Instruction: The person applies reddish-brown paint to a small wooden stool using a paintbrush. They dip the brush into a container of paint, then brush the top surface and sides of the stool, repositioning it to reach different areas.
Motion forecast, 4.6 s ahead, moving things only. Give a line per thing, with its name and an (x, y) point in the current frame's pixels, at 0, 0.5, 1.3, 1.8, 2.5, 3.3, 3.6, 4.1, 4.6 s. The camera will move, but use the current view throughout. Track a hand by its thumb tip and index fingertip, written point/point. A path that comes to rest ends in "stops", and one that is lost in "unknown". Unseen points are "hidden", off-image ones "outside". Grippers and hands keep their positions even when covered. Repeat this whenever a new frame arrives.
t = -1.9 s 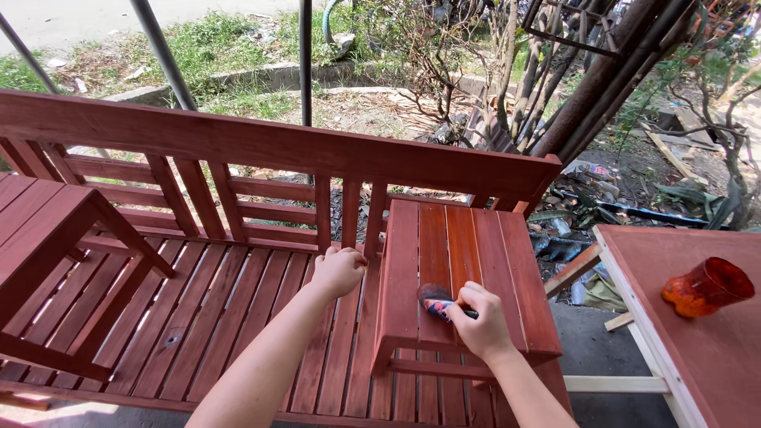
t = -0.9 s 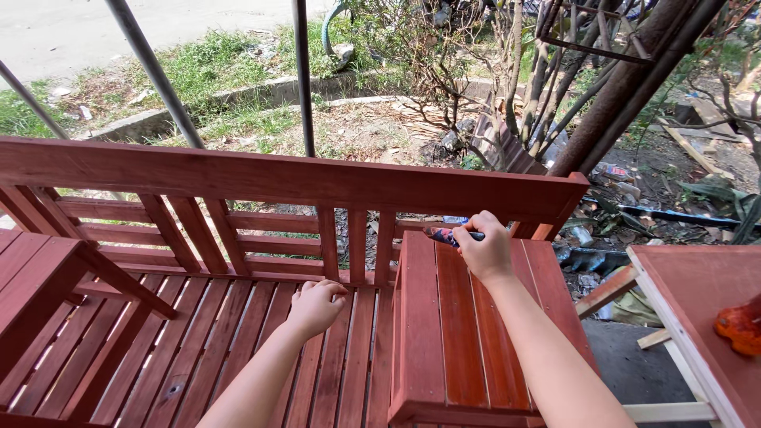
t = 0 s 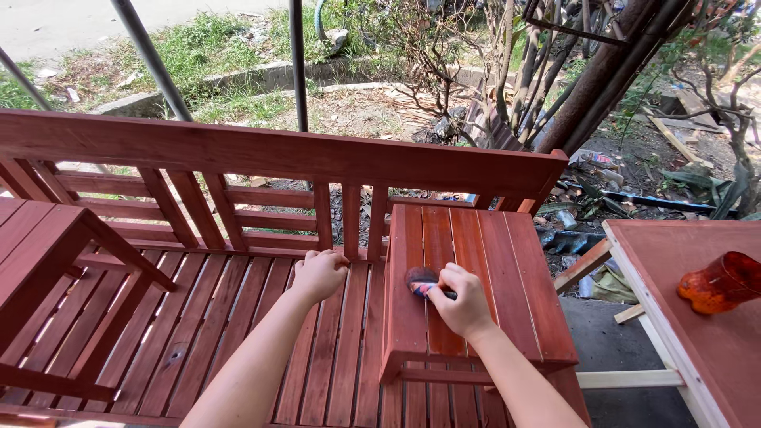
paintbrush with yellow and black handle: (426, 288) (437, 362) (409, 195) (405, 227) (409, 331) (435, 262) (415, 203) (401, 226) (393, 308)
left hand: (344, 269)/(345, 266) (353, 274)/(353, 269) (316, 260)/(317, 256) (325, 260)/(326, 256) (342, 276)/(342, 272) (334, 277)/(336, 274) (323, 274)/(324, 270) (320, 271)/(321, 267) (331, 278)/(332, 275)
right hand: (432, 287)/(447, 291) (451, 353)/(465, 358) (419, 190)/(426, 194) (409, 230)/(418, 234) (415, 339)/(424, 343) (447, 255)/(452, 266) (421, 201)/(428, 205) (404, 226)/(415, 230) (391, 311)/(405, 315)

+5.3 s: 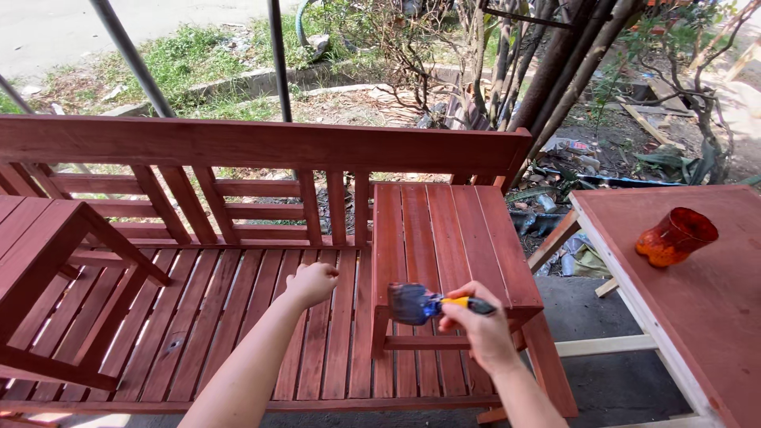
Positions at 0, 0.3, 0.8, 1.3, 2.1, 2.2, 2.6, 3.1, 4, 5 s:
paintbrush with yellow and black handle: (430, 306) (442, 312) (588, 324) (432, 272) (441, 214) (427, 201) (402, 198) (410, 289) (420, 192) (454, 344)
left hand: (335, 281)/(336, 276) (343, 298)/(345, 288) (370, 329)/(366, 304) (347, 298)/(350, 277) (345, 280)/(343, 264) (338, 277)/(335, 264) (319, 273)/(317, 262) (334, 264)/(332, 253) (320, 258)/(316, 253) (355, 249)/(351, 239)
right hand: (447, 305)/(449, 301) (458, 316)/(463, 313) (603, 328)/(609, 327) (441, 283)/(440, 279) (453, 222)/(458, 217) (436, 206)/(442, 202) (403, 204)/(410, 202) (420, 303)/(431, 296) (421, 197)/(427, 195) (466, 336)/(473, 332)

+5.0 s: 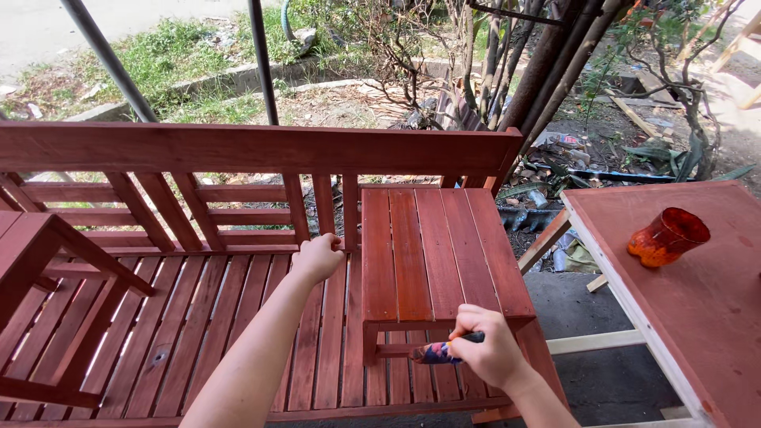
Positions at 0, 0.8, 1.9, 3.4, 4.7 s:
paintbrush with yellow and black handle: (440, 352) (430, 198) (485, 307) (469, 303) (463, 203)
left hand: (340, 252)/(336, 242) (318, 244)/(315, 235) (349, 247)/(349, 237) (354, 243)/(354, 235) (331, 235)/(331, 228)
right hand: (452, 343)/(460, 339) (432, 204)/(441, 200) (502, 316)/(509, 311) (479, 320)/(491, 314) (471, 204)/(479, 207)

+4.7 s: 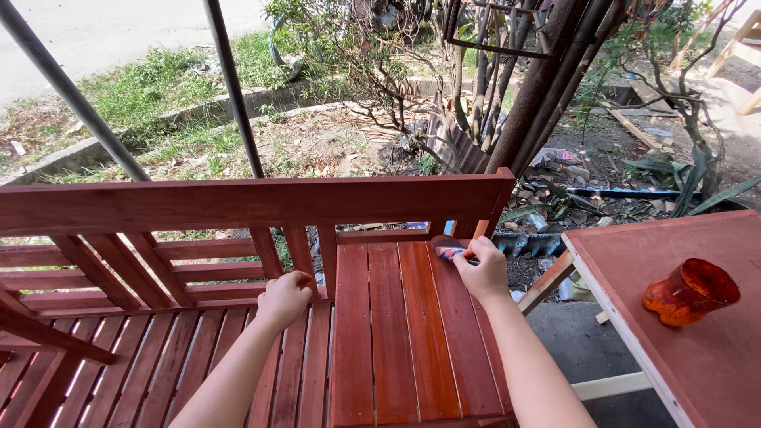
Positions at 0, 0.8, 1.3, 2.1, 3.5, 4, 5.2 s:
paintbrush with yellow and black handle: (452, 252) (490, 402) (529, 336) (481, 260) (527, 281) (496, 251) (536, 358)
left hand: (306, 290)/(308, 280) (337, 301)/(337, 288) (325, 294)/(326, 283) (316, 289)/(315, 279) (328, 296)/(324, 286) (313, 310)/(312, 301) (345, 332)/(334, 334)
right hand: (460, 253)/(470, 256) (504, 409)/(522, 415) (547, 330)/(560, 342) (492, 265)/(502, 270) (542, 277)/(548, 287) (508, 248)/(517, 258) (522, 408)/(531, 401)

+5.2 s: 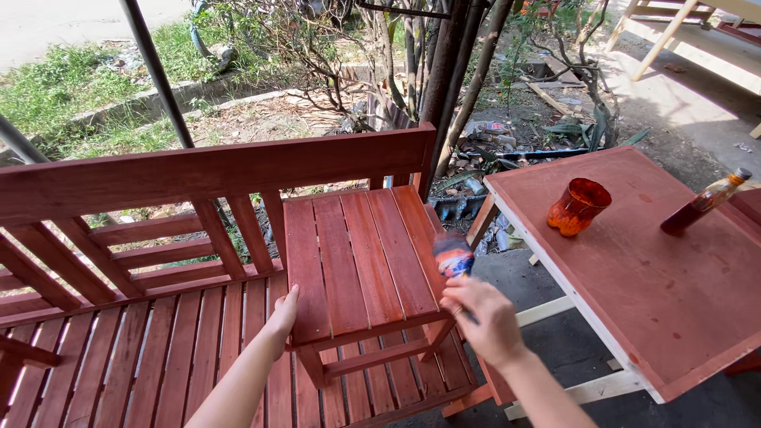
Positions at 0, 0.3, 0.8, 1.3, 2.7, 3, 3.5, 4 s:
paintbrush with yellow and black handle: (455, 264) (424, 280) (438, 231) (411, 199) (439, 259) (358, 284) (473, 248) (334, 326)
small reddish-brown wooden stool: (364, 271) (367, 275) (365, 262) (345, 262) stops
left hand: (298, 287)/(289, 295) (294, 286)/(285, 302) (288, 268)/(306, 290) (252, 285)/(283, 281) (284, 284)/(267, 277) (272, 274)/(264, 279) (271, 274)/(262, 279) (244, 270)/(277, 269)
right hand: (448, 305)/(454, 299) (411, 344)/(406, 322) (417, 293)/(419, 271) (383, 258)/(396, 233) (443, 261)/(446, 260) (367, 291)/(369, 287) (477, 247)/(484, 249) (334, 340)/(344, 334)

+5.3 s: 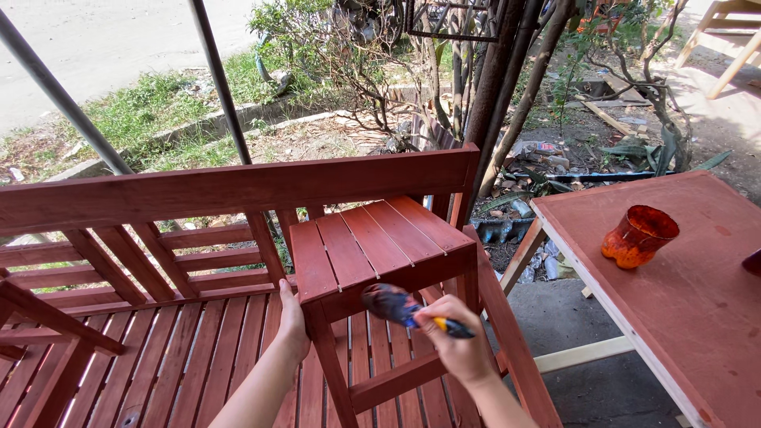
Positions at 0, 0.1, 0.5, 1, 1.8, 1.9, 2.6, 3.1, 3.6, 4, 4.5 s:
paintbrush with yellow and black handle: (409, 313) (445, 296) (556, 269) (493, 245) (469, 250) (471, 234) (559, 122) (750, 65) outside outside outside
small reddish-brown wooden stool: (384, 283) (383, 282) (382, 286) (383, 296) (384, 288) (384, 279) (456, 201) (610, 151) (695, 164) (710, 173) (697, 174)
left hand: (283, 279)/(317, 282) (283, 280)/(319, 284) (281, 274)/(320, 281) (290, 281)/(322, 291) (275, 277)/(311, 289) (268, 263)/(296, 281) (289, 130)/(325, 149) (453, 79)/(484, 117) (561, 107)/(529, 114) (573, 114)/(592, 144) (561, 125)/(562, 149)
right hand: (417, 320)/(420, 317) (456, 300)/(458, 298) (580, 272)/(576, 278) (544, 254)/(513, 243) (526, 254)/(494, 240) (531, 240)/(500, 226) (650, 119)/(603, 114) outside outside outside outside

